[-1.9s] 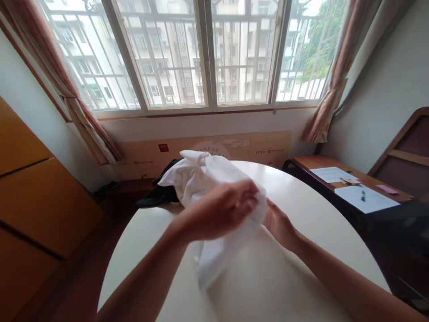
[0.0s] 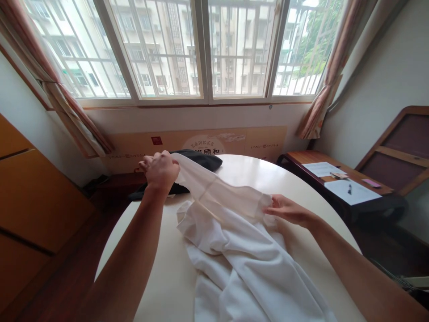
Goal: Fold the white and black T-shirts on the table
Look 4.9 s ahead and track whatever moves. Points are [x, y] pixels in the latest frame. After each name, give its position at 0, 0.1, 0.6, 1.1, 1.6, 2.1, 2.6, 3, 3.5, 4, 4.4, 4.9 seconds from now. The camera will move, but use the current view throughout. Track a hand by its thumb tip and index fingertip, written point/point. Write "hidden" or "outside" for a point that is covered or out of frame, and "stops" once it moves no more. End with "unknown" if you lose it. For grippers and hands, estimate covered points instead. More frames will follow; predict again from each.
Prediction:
white T-shirt: [238, 250] [238, 251] [236, 252] [230, 252] [243, 242] [244, 230] [240, 206] [231, 205] [236, 221] [243, 228] [240, 225] [233, 215]
left hand: [178, 162]/[172, 158] [193, 175]/[188, 162] [220, 175]/[217, 179] [201, 162]/[204, 163] [198, 165]/[180, 171] [175, 159]/[162, 168] [196, 151]/[191, 147] [205, 273]/[206, 261] [165, 301]/[190, 283] [200, 290]/[193, 310] [176, 162]/[170, 161] [171, 142]/[165, 142]
right hand: [261, 208]/[261, 209] [256, 206]/[257, 206] [262, 223]/[264, 222] unknown

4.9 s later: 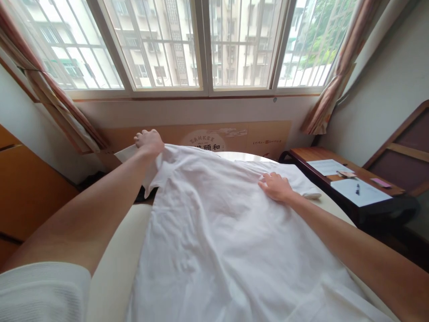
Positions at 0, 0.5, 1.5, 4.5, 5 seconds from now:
white T-shirt: [235, 224] [239, 223] [244, 222] [239, 252] [236, 241]
left hand: [164, 140]/[158, 139] [224, 171]/[218, 168] [223, 166]/[218, 159] outside [148, 185]/[140, 186]
right hand: [260, 182]/[263, 177] [241, 172]/[244, 164] [253, 169]/[257, 166] [279, 223]/[278, 203] [279, 223]/[277, 204]

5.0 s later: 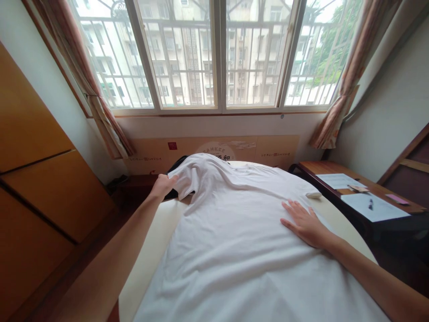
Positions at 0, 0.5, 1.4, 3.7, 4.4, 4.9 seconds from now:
right hand: [282, 219]/[282, 205] [282, 219]/[281, 205] [276, 186]/[278, 180] unknown

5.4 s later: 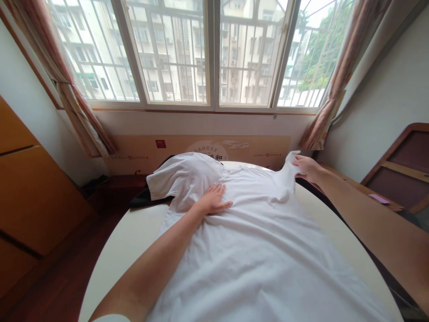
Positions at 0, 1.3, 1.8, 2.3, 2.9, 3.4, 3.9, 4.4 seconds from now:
white T-shirt: [241, 233] [229, 239] [229, 231] [236, 222] [238, 218] [232, 214] [230, 228] [225, 235]
left hand: [232, 204]/[226, 187] [222, 187]/[222, 180] [260, 188]/[264, 182] [265, 179]/[257, 171] [258, 173]/[254, 166] [252, 165]/[247, 161] [242, 196]/[238, 186] [235, 189]/[236, 190]

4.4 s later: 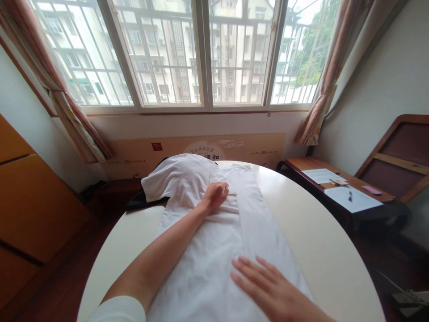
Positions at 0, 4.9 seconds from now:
white T-shirt: [218, 233] [248, 257]

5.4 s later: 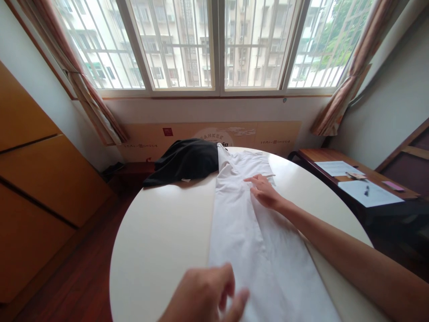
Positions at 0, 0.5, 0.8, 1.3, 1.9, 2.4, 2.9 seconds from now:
white T-shirt: [255, 233] [257, 217] [261, 215] [264, 218] [267, 222] [261, 212] [258, 206]
left hand: [232, 255]/[222, 272] [236, 160]/[231, 156] [234, 159]/[226, 154] [231, 164]/[229, 155] [233, 203]/[228, 192] [231, 220]/[227, 203] [225, 250]/[232, 215]
right hand: [253, 188]/[245, 180] [263, 189]/[263, 178] [265, 187]/[264, 177] [264, 189]/[267, 175] [266, 186]/[267, 177] [227, 166]/[229, 160] [228, 156]/[231, 152]

